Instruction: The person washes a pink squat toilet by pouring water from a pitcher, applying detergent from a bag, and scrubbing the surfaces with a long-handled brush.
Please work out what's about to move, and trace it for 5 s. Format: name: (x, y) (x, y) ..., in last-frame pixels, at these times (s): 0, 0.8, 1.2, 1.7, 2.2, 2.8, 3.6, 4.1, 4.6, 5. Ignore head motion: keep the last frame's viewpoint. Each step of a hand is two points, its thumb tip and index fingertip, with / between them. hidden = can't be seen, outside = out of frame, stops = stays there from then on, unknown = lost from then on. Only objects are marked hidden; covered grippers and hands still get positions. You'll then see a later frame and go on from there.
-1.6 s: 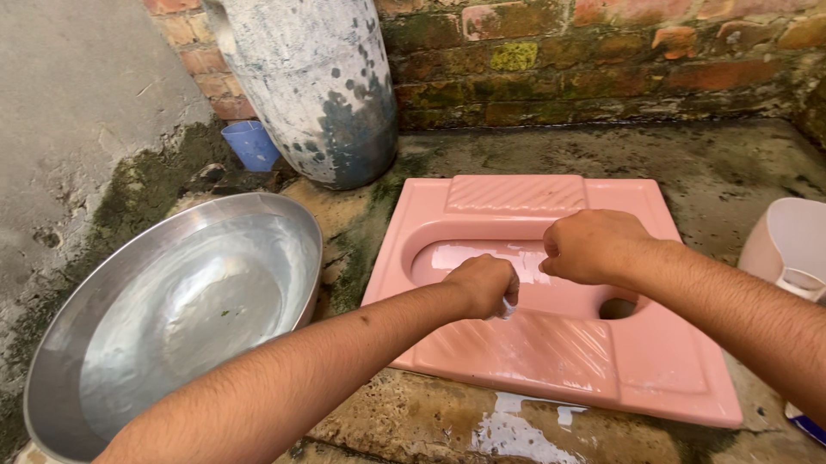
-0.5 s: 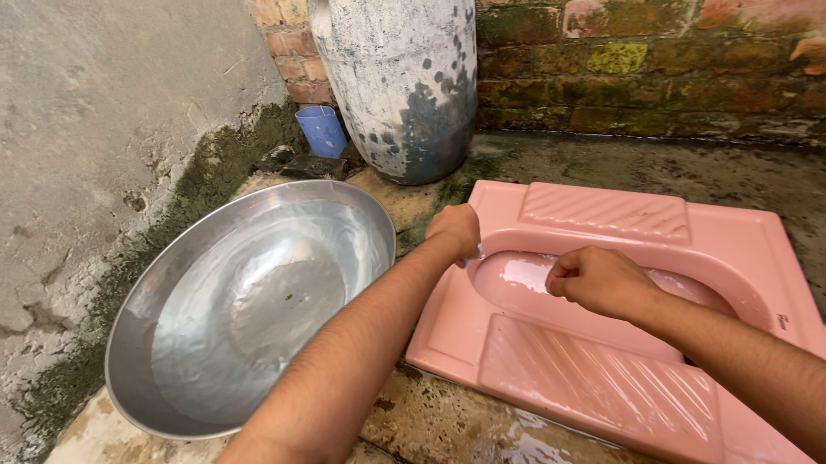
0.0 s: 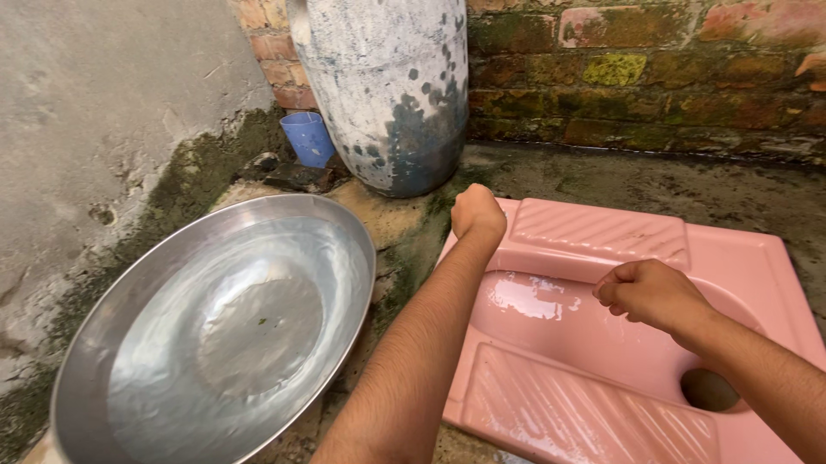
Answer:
white plastic pitcher: outside outside outside outside outside outside outside outside (819, 209) (430, 152)
left hand: (485, 207)/(488, 208) (658, 247)/(635, 230) (703, 294)/(704, 241) (660, 294)/(689, 233) (577, 299)/(569, 239) (457, 243)/(453, 250) (582, 290)/(556, 273) (583, 268)/(568, 261) (545, 301)/(521, 274) (524, 332)/(499, 291)
right hand: (606, 293)/(603, 298) (704, 314)/(693, 320) (723, 329)/(715, 336) (733, 326)/(728, 323) (638, 289)/(636, 280) (508, 286)/(510, 276) outside unknown

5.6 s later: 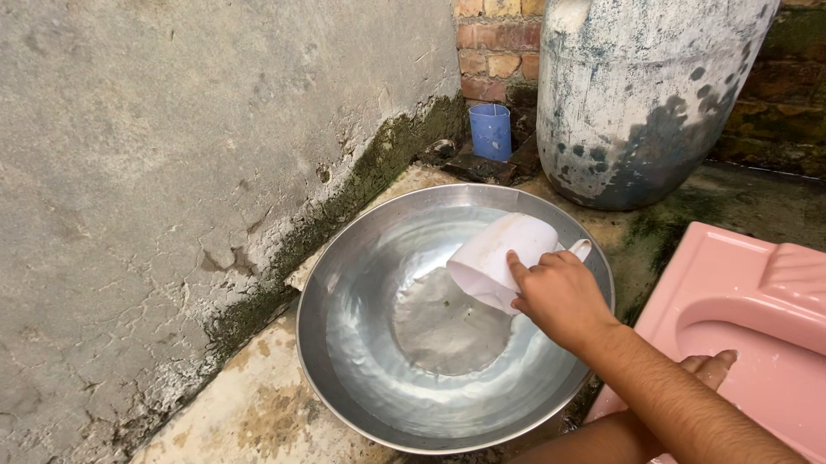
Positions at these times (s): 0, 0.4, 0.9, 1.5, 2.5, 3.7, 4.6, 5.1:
white plastic pitcher: (503, 260) (507, 236) outside outside outside outside outside outside
left hand: (741, 418)/(722, 353) (723, 393)/(708, 355) (752, 398)/(743, 386) outside outside outside outside outside
right hand: (516, 305)/(513, 253) (543, 259)/(564, 235) outside outside outside outside outside outside

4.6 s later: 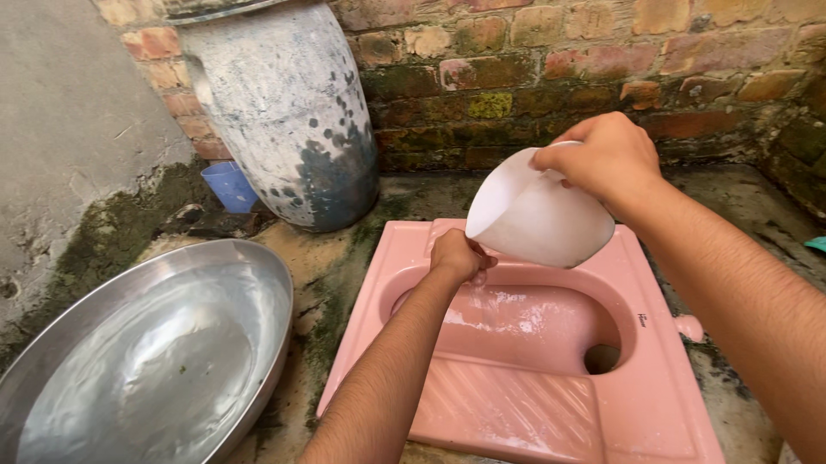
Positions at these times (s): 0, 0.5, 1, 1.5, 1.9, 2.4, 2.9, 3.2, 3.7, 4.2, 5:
white plastic pitcher: (539, 210) (597, 245) (713, 262) (760, 298) (764, 299) (776, 299) stops
white and blue detergent bag: (790, 455) (790, 455) (790, 455) (790, 455) (790, 455) (790, 455) outside outside outside outside outside
teal long-handled brush: (818, 245) (818, 245) (818, 245) (818, 245) (818, 245) (818, 245) (818, 245) (818, 245) (818, 245) (818, 245) outside
left hand: (488, 265)/(487, 264) (528, 258)/(526, 256) (647, 285)/(640, 281) (687, 306)/(678, 303) (670, 329)/(672, 308) (714, 342)/(741, 336) outside outside outside outside outside
right hand: (541, 165)/(557, 161) (629, 199)/(644, 221) (757, 253)/(770, 267) (766, 306)/outside (747, 299)/(775, 295) outside outside outside outside outside outside

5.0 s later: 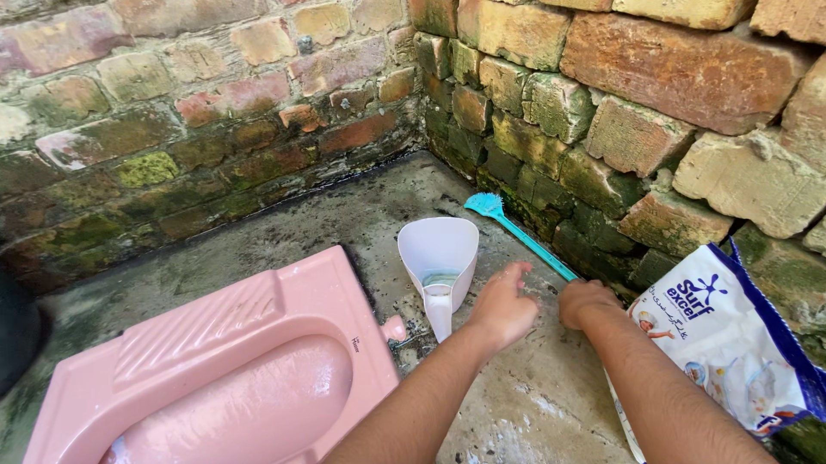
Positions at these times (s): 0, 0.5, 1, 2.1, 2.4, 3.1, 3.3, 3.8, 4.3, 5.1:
teal long-handled brush: (552, 262) (545, 256) (498, 198) (190, 371) (176, 462) (230, 382) (202, 395) (204, 400) (216, 372) (259, 339)
left hand: (534, 298)/(527, 264) (517, 304)/(513, 279) (506, 284)/(511, 269) (270, 342)/(284, 353) (254, 377)/(262, 391) (262, 362)/(259, 349) (249, 370)/(246, 356) (247, 370)/(246, 359) (271, 377)/(272, 349) (241, 388)/(245, 369)
right hand: (574, 305)/(581, 283) (588, 286)/(586, 273) (531, 226)/(534, 206) (294, 362)/(294, 346) outside/(230, 452) (274, 378)/(289, 355) (251, 402)/(256, 377) (248, 402)/(253, 378) (287, 359)/(303, 358) (319, 336)/(322, 319)

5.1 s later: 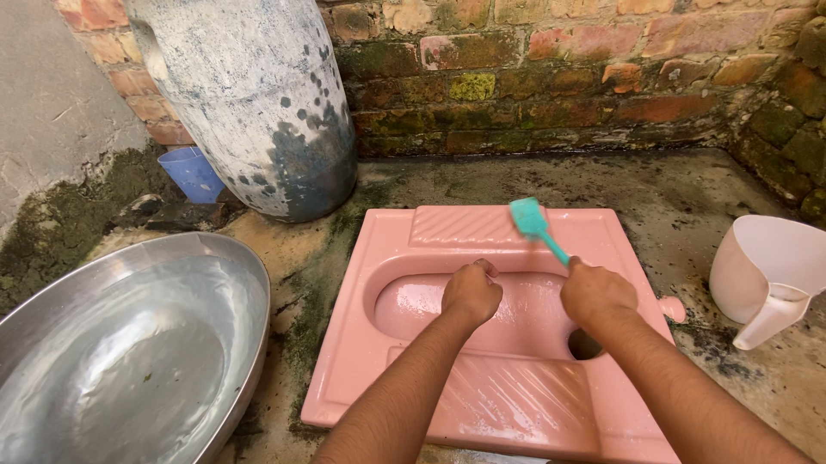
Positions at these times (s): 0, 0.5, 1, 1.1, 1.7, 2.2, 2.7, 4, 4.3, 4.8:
teal long-handled brush: (563, 256) (575, 257) (551, 255) (558, 250) (548, 242) (551, 248) (578, 249) (583, 257) (532, 246) (521, 244)
left hand: (491, 291)/(493, 277) (496, 292)/(504, 254) (485, 302)/(489, 265) (486, 303)/(490, 265) (480, 297)/(483, 258) (473, 296)/(477, 258) (478, 300)/(483, 262) (512, 297)/(498, 269) (496, 300)/(484, 275) (487, 299)/(474, 275)
right hand: (576, 280)/(573, 268) (593, 282)/(588, 267) (578, 276)/(572, 261) (578, 269)/(573, 256) (564, 263)/(563, 246) (579, 273)/(569, 250) (593, 270)/(585, 247) (590, 272)/(588, 266) (547, 266)/(543, 247) (536, 263)/(536, 249)

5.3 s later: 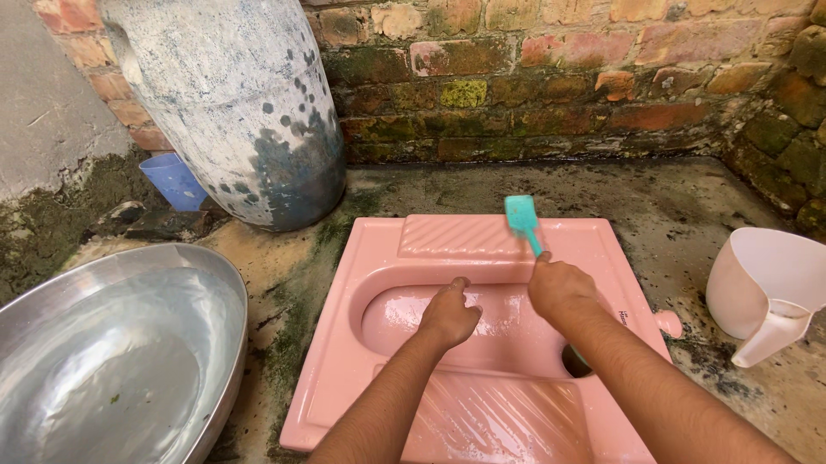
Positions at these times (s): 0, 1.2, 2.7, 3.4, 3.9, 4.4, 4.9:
teal long-handled brush: (538, 253) (482, 248) (469, 264) (476, 271) (482, 279) (580, 275) (571, 261)
left hand: (477, 311)/(465, 283) (462, 313)/(450, 290) (434, 304)/(432, 288) (439, 299)/(438, 286) (446, 304)/(446, 288) (512, 316)/(512, 274) (503, 319)/(500, 284)
right hand: (540, 279)/(548, 260) (494, 265)/(493, 251) (482, 288)/(484, 267) (490, 295)/(492, 275) (499, 307)/(501, 287) (584, 295)/(587, 287) (582, 282)/(582, 275)

